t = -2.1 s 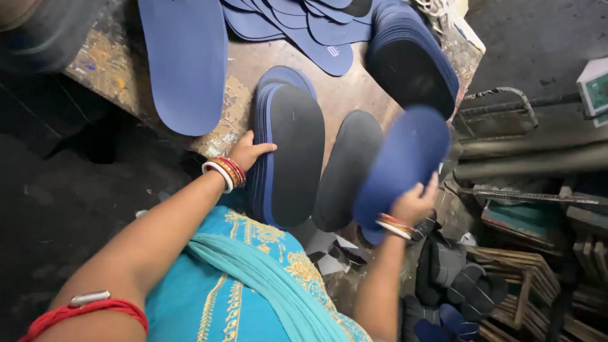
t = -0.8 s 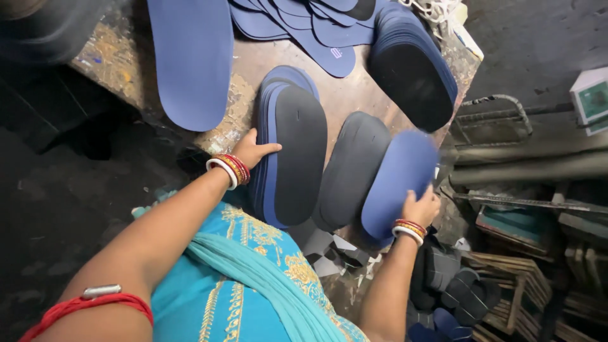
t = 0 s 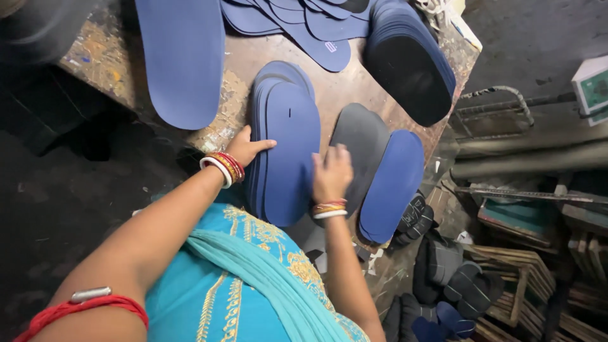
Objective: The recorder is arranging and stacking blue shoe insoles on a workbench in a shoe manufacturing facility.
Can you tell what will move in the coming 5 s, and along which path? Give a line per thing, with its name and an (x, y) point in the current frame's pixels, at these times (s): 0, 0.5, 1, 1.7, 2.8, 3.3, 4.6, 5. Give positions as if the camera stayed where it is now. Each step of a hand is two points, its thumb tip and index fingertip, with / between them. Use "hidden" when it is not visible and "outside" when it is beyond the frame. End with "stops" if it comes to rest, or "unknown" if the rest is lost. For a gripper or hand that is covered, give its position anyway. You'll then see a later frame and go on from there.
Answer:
blue insole: (291, 154) (392, 186) (402, 176) hidden hidden hidden hidden hidden
black insole: hidden (293, 154) (350, 157) (349, 166) hidden hidden hidden hidden
blue insole: hidden hidden (285, 153) (395, 181) hidden hidden hidden hidden
blue insole: hidden hidden hidden hidden (374, 149) (392, 186) hidden hidden
black insole: hidden hidden hidden hidden (290, 150) (291, 149) (341, 153) (341, 153)
black insole: hidden hidden hidden hidden hidden hidden (308, 148) (390, 184)
right hand: (315, 156)/(329, 149) (400, 182)/(419, 177) (373, 164)/(386, 151) (413, 188)/(426, 180) (392, 173)/(404, 154) (317, 162)/(321, 143) (340, 156)/(343, 143) (385, 180)/(402, 174)

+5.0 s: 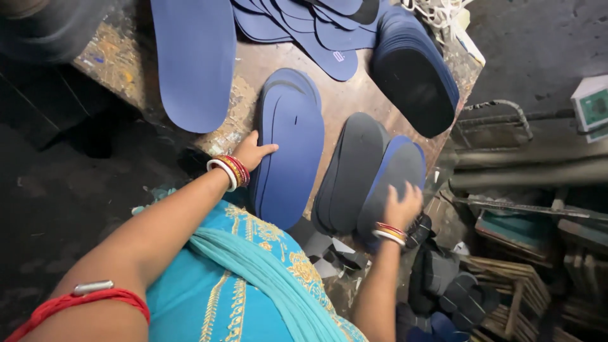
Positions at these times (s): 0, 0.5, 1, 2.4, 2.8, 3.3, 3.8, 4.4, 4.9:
black insole: (394, 190) (402, 180) (359, 157) (362, 167) hidden hidden hidden hidden hidden
black insole: hidden hidden hidden (299, 155) (359, 168) hidden hidden hidden hidden
blue insole: hidden hidden hidden hidden (293, 156) (355, 164) (417, 185) (431, 183) (431, 183)
creased blue insole: hidden hidden hidden hidden hidden hidden hidden (318, 146) (385, 177)
left hand: (276, 145)/(267, 137) (276, 144)/(267, 136) (277, 144)/(268, 138) (276, 144)/(267, 137) (278, 145)/(271, 136) (340, 175)/(346, 175) (337, 170)/(344, 172) (299, 150)/(306, 150) (360, 163)/(361, 163)
right hand: (390, 186)/(407, 181) (379, 186)/(396, 182) (339, 170)/(346, 157) (314, 161)/(329, 156) (368, 174)/(387, 167) (372, 174)/(377, 161) (432, 203)/(446, 197) (389, 179)/(394, 173) (421, 191)/(430, 178)

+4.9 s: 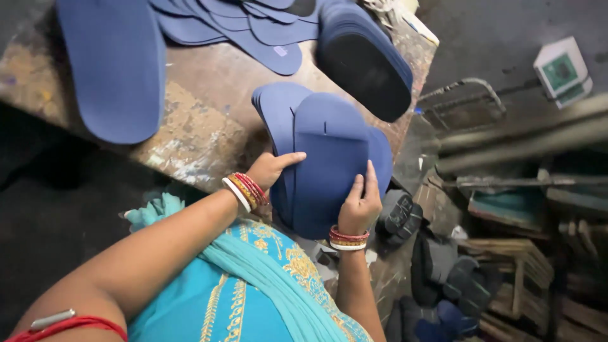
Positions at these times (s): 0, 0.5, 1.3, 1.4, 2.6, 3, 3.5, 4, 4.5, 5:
creased blue insole: (330, 166) (319, 162) (366, 166) (366, 166) hidden hidden hidden hidden hidden hidden
blue insole: hidden hidden (261, 105) (255, 102) (360, 154) (360, 154) hidden hidden hidden hidden
blue insole: hidden hidden hidden hidden (263, 123) (298, 141) (362, 167) (362, 167) (362, 167) hidden
black insole: hidden hidden hidden hidden hidden hidden (298, 146) (329, 132) hidden hidden
blue insole: hidden hidden hidden hidden hidden hidden (250, 100) (278, 128) (299, 142) (361, 154)
left hand: (300, 156)/(306, 156) (296, 149)/(301, 147) (282, 144)/(285, 137) (270, 133)/(276, 133) (256, 129)/(270, 135) (283, 139)/(289, 141) (277, 140)/(285, 139) (276, 150)/(279, 150) (298, 163)/(307, 159) (296, 163)/(301, 165)
right hand: (364, 175)/(374, 161) (333, 162)/(361, 152) (331, 165)/(335, 165) (334, 164)/(335, 167) (351, 163)/(357, 160) (314, 153)/(339, 141) (327, 165)/(337, 154) (321, 157)/(329, 143) (333, 168)/(345, 153) (351, 174)/(361, 164)

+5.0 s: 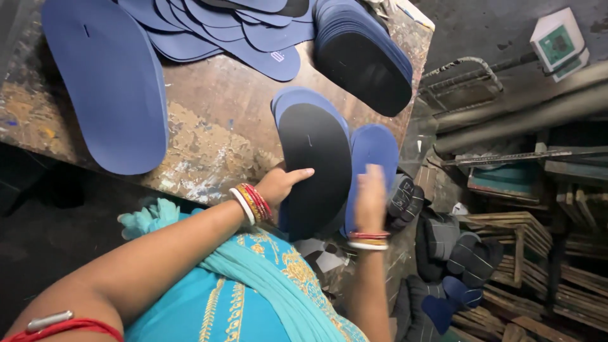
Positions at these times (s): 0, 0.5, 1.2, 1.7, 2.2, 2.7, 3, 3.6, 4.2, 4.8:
bundle of black-faced insoles: hidden hidden hidden hidden hidden hidden hidden (320, 169) (325, 166) (297, 165)
black insole: (315, 166) (344, 148) (339, 167) hidden hidden hidden hidden hidden hidden hidden
blue insole: hidden (277, 141) (371, 178) (381, 166) hidden hidden hidden hidden hidden hidden
black insole: hidden hidden (304, 160) (334, 166) hidden hidden hidden hidden hidden hidden
blue insole: hidden hidden hidden (270, 155) (345, 161) (376, 172) (376, 172) hidden hidden hidden
black insole: hidden hidden hidden hidden (296, 157) (318, 164) hidden hidden hidden hidden
blue insole with cut end: hidden hidden hidden hidden hidden (276, 147) (314, 160) (367, 185) stops
left hand: (308, 173)/(313, 173) (273, 144)/(281, 153) (291, 157)/(301, 160) (257, 148)/(270, 151) (298, 156)/(304, 154) (280, 148)/(282, 148) (303, 157)/(303, 164) (300, 161)/(299, 166) (330, 171)/(308, 154) (310, 163)/(317, 150)
right hand: (362, 178)/(371, 166) (364, 171)/(373, 162) (400, 180)/(414, 166) (358, 168)/(367, 161) (373, 183)/(386, 163) (346, 172)/(347, 167) (351, 174)/(355, 163) (365, 200)/(376, 189) stops

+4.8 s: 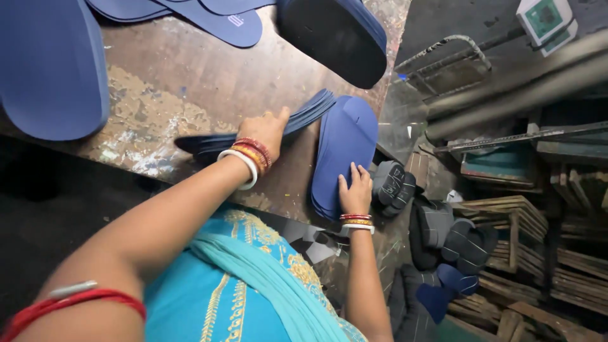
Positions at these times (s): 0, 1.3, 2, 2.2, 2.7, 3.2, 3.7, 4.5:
bundle of black-faced insoles: (261, 135) (200, 125) (227, 108) (223, 148) (223, 127) hidden outside hidden
left hand: (275, 132)/(282, 118) (225, 107)/(226, 106) (149, 120)/(159, 85) (144, 155)/(141, 117) (131, 151)/(143, 123) unknown
right hand: (342, 177)/(355, 164) (249, 141)/(274, 105) (287, 131)/(292, 115) (282, 140)/(288, 127) (284, 129)/(282, 108) unknown

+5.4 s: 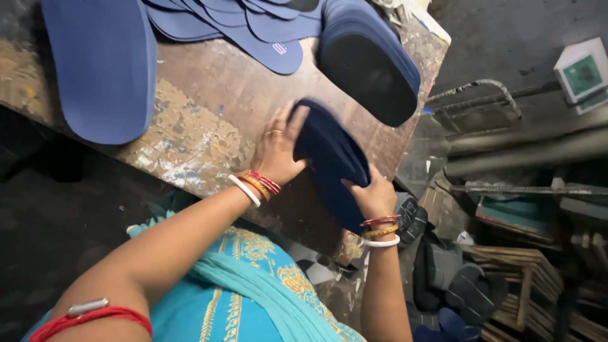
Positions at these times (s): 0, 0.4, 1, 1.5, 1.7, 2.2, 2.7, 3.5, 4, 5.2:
tall stack of blue and black insoles: (369, 66) (369, 66) (369, 66) (369, 66) (369, 66) (369, 66) (369, 66) (357, 67) (361, 70) (259, 135)
bundle of blue insoles: (333, 163) (317, 175) (323, 180) (279, 179) (203, 128) (69, 10) (80, 34) stops
left hand: (309, 158)/(297, 105) (274, 168)/(292, 136) (274, 162)/(292, 145) (236, 137)/(258, 120) (153, 73)/(186, 22) outside (171, 189)/(184, 187) (217, 149)/(215, 142) (213, 155)/(213, 140) (205, 120)/(214, 124)
right hand: (343, 181)/(360, 162) (347, 196)/(355, 176) (358, 209)/(371, 196) (305, 225)/(315, 204) (229, 201)/(237, 177) (158, 116)/(158, 110) (185, 124)/(185, 133) (394, 47)/(411, 43) (400, 20)/(399, 22) (279, 142)/(269, 123)

